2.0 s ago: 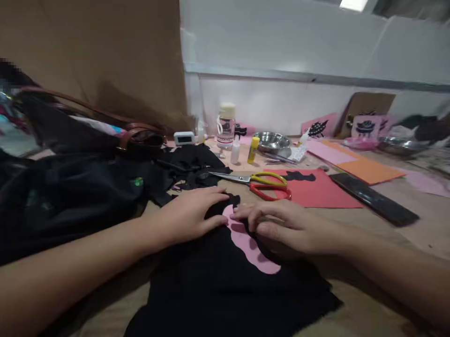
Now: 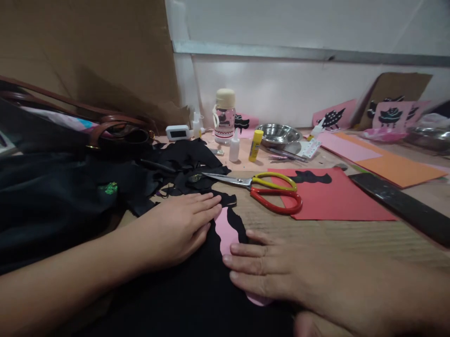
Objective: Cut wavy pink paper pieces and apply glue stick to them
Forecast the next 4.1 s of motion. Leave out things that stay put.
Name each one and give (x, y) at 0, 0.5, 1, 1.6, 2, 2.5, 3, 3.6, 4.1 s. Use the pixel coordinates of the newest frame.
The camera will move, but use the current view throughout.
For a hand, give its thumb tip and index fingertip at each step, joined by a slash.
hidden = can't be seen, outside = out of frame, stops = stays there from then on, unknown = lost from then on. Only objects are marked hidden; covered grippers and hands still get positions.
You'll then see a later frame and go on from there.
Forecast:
left hand: (208, 223)/(223, 211) (209, 225)/(222, 211) (205, 222)/(225, 211) (206, 220)/(225, 209) (208, 220)/(223, 208) (207, 222)/(222, 207) (208, 228)/(225, 217) (220, 252)/(223, 215) (229, 267)/(231, 219)
right hand: outside/(227, 283) outside/(228, 250) (265, 308)/(231, 274) outside/(244, 304) outside/(228, 280) outside/(225, 257) outside/(236, 297) outside/(234, 299) outside/(238, 303)

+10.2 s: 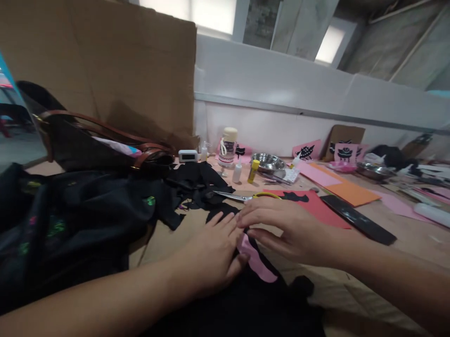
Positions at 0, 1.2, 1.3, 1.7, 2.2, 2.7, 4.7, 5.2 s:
left hand: (251, 254)/(254, 235) (249, 266)/(250, 245) (242, 250)/(244, 232) (242, 253)/(247, 235) (242, 244)/(243, 225) (242, 254)/(250, 240) (234, 242)/(241, 226) (233, 245)/(240, 227)
right hand: (246, 230)/(235, 233) (308, 323)/(263, 299) (308, 325)/(262, 297) (306, 332)/(264, 301) (310, 336)/(264, 302) (307, 335)/(264, 304) (317, 282)/(333, 299) unknown

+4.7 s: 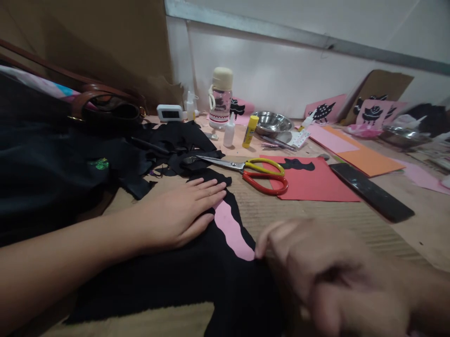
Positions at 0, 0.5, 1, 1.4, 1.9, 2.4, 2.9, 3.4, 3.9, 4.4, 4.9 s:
wavy pink paper piece: (231, 230) (231, 230) (231, 230) (231, 230) (231, 230) (231, 230) (231, 230) (231, 230) (231, 230) (235, 231) (192, 215)
black fabric piece: (204, 271) (204, 277) (205, 281) (205, 281) (205, 281) (205, 281) (205, 281) (205, 281) (205, 281) (221, 302) (155, 271)
left hand: (212, 215)/(226, 196) (211, 218)/(224, 197) (212, 218)/(226, 197) (211, 217)/(225, 197) (233, 270)/(239, 231) (218, 224)/(223, 192) (213, 206)/(217, 181) (215, 215)/(223, 191) (181, 215)/(176, 193) (179, 196)/(205, 207) (168, 153)/(185, 158)

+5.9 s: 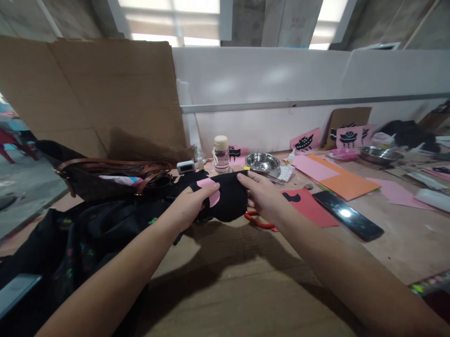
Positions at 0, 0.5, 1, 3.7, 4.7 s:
wavy pink paper piece: (209, 188) (199, 170) (186, 168) (189, 176) (195, 181)
black fabric piece: (224, 197) (209, 179) (199, 171) (199, 178) (203, 181)
red and yellow handled scissors: (252, 215) (244, 205) (256, 192) (241, 214) (243, 218)
left hand: (222, 183)/(224, 180) (216, 173)/(214, 184) (193, 160)/(201, 164) (209, 176)/(207, 184) (213, 181)/(211, 190)
right hand: (234, 174)/(230, 180) (254, 216)/(246, 209) (257, 207)/(253, 193) (246, 223)/(229, 231) (238, 226)/(229, 220)

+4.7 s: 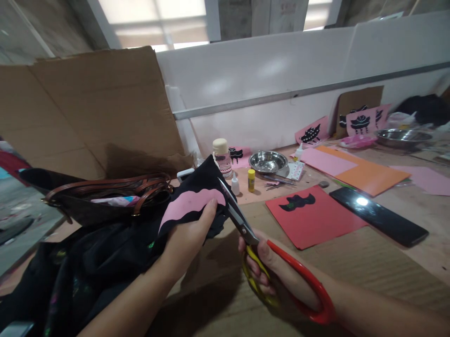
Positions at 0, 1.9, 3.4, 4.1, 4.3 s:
wavy pink paper piece: (190, 202) hidden (178, 186) (198, 198) (199, 198)
black fabric piece: (198, 204) hidden (188, 199) (205, 202) (206, 203)
red and yellow handled scissors: (253, 241) (242, 265) (248, 243) (251, 239) (252, 238)
right hand: (249, 250)/(237, 240) (248, 279)/(227, 283) (247, 262)/(233, 253) (255, 238)/(238, 253) (257, 237)/(240, 252)

